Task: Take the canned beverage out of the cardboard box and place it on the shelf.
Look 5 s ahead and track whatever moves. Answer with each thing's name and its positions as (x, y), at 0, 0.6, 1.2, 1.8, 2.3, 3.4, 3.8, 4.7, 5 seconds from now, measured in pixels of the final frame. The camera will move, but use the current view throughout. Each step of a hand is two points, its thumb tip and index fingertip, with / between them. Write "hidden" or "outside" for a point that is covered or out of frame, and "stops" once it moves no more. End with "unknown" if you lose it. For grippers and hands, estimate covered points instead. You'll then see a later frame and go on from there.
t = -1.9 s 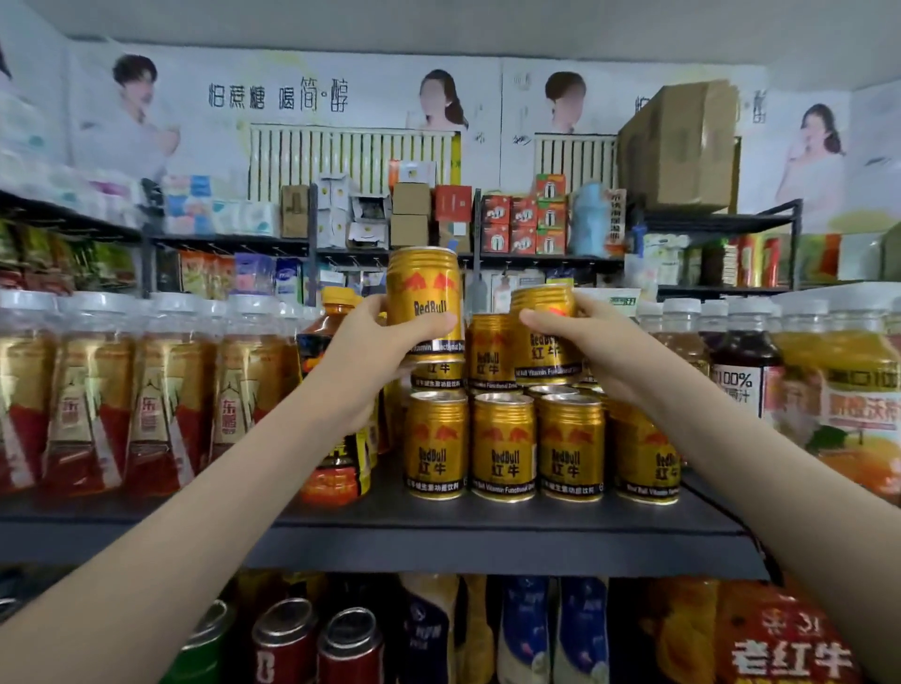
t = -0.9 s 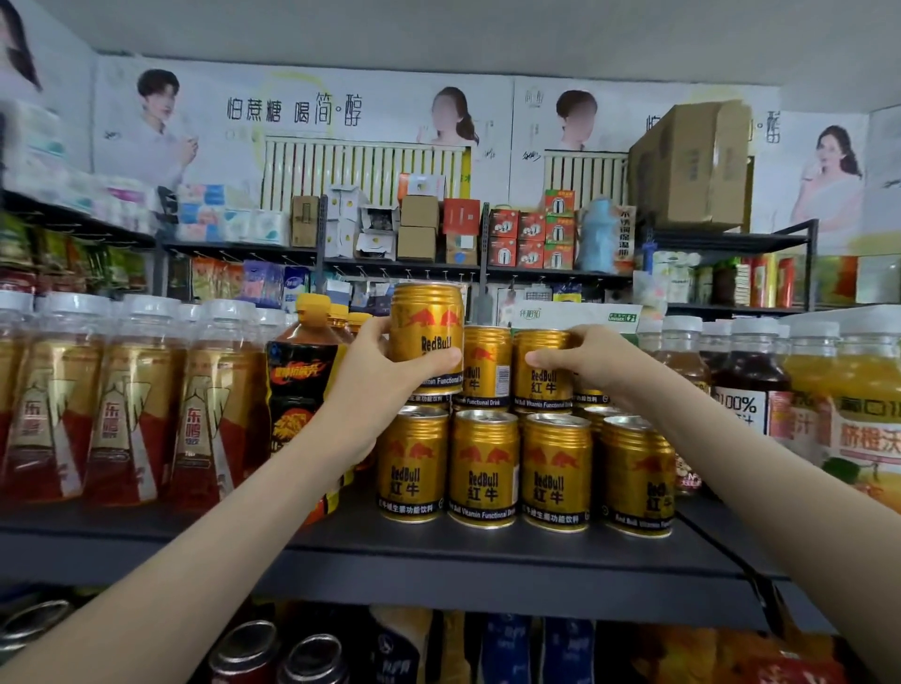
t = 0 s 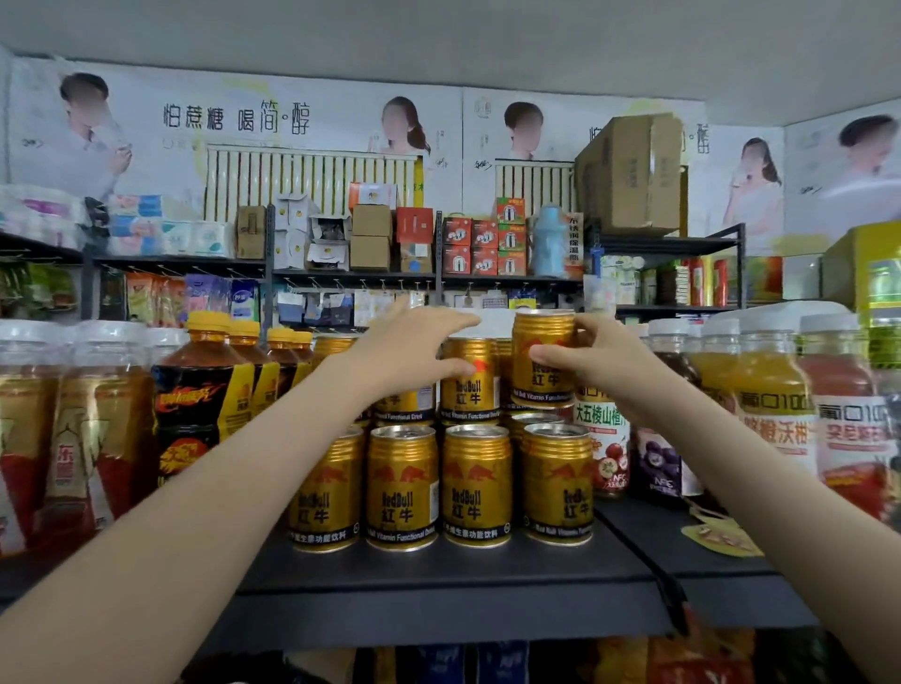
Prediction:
gold Red Bull can: (543, 358) (538, 379) (534, 378) stops
left hand: (480, 362)/(480, 311) (486, 373)/(480, 320) (492, 371)/(478, 322) (443, 382)/(434, 333) outside unknown
right hand: (527, 352)/(535, 332) (519, 373)/(537, 358) (513, 386)/(514, 325) (528, 374)/(530, 331) outside unknown

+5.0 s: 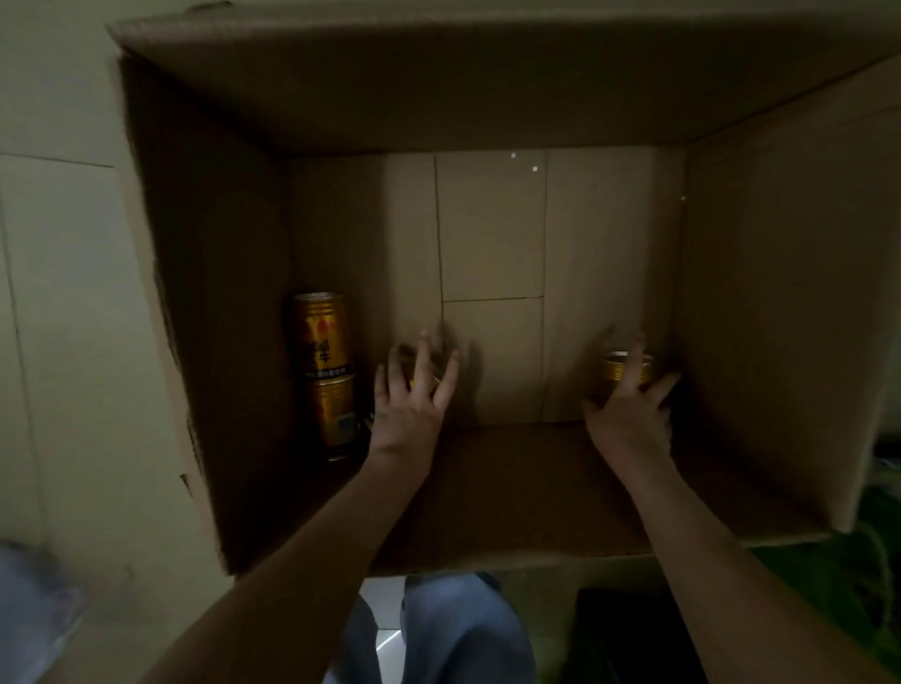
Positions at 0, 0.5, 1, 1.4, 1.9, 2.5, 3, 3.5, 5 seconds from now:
gold Red Bull can: (408, 388) (426, 359) hidden hidden hidden hidden hidden hidden hidden
gold Red Bull can: (626, 381) (591, 353) hidden hidden hidden hidden hidden hidden hidden
left hand: (413, 421)/(453, 344) (439, 417)/(493, 306) unknown
right hand: (586, 401)/(641, 338) (585, 401)/(591, 300) unknown

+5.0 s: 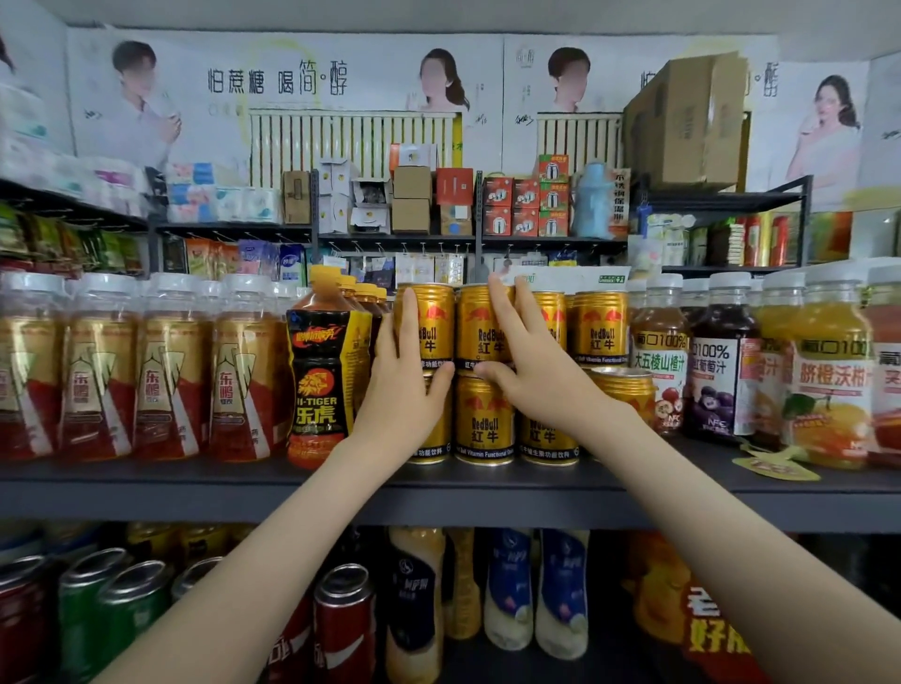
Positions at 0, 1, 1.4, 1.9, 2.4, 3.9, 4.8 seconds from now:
left hand: (455, 357)/(405, 281) outside unknown
right hand: (474, 359)/(493, 265) outside unknown

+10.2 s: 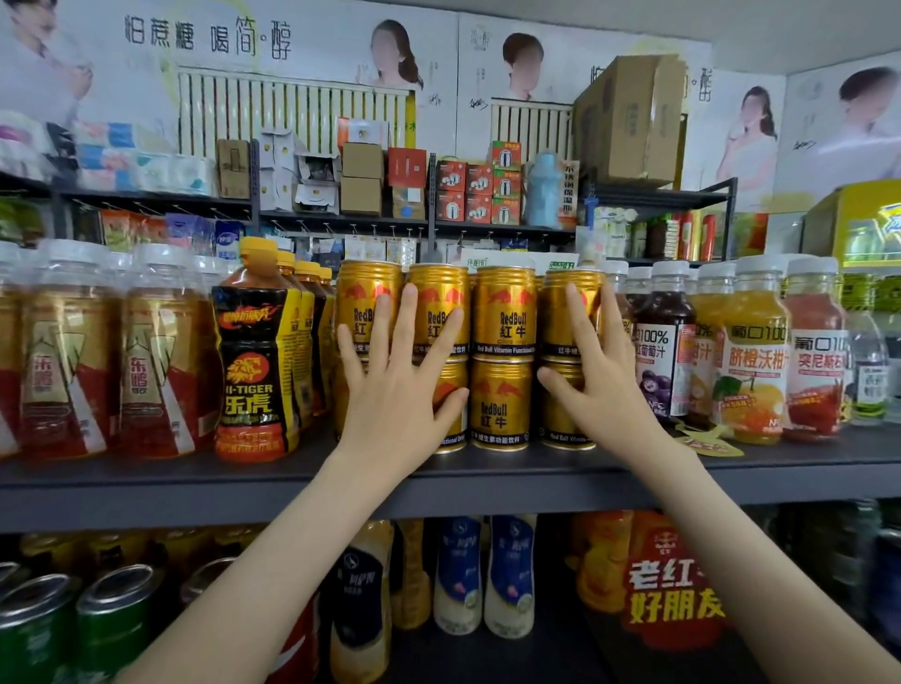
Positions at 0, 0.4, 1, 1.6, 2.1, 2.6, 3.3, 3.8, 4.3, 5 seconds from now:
left hand: (462, 382)/(449, 307) (393, 383)/(380, 304) (393, 376)/(369, 298) (449, 438)/(451, 331) (419, 417)/(420, 340) (156, 436)/(142, 352) (159, 423)/(159, 342) outside outside outside
right hand: (537, 362)/(570, 282) (536, 388)/(565, 291) (539, 386)/(563, 291) (476, 433)/(502, 320) (477, 418)/(493, 321) (217, 425)/(247, 316) (208, 412)/(245, 307) (91, 409)/(90, 306) (58, 396)/(51, 294) (11, 424)/(8, 323)

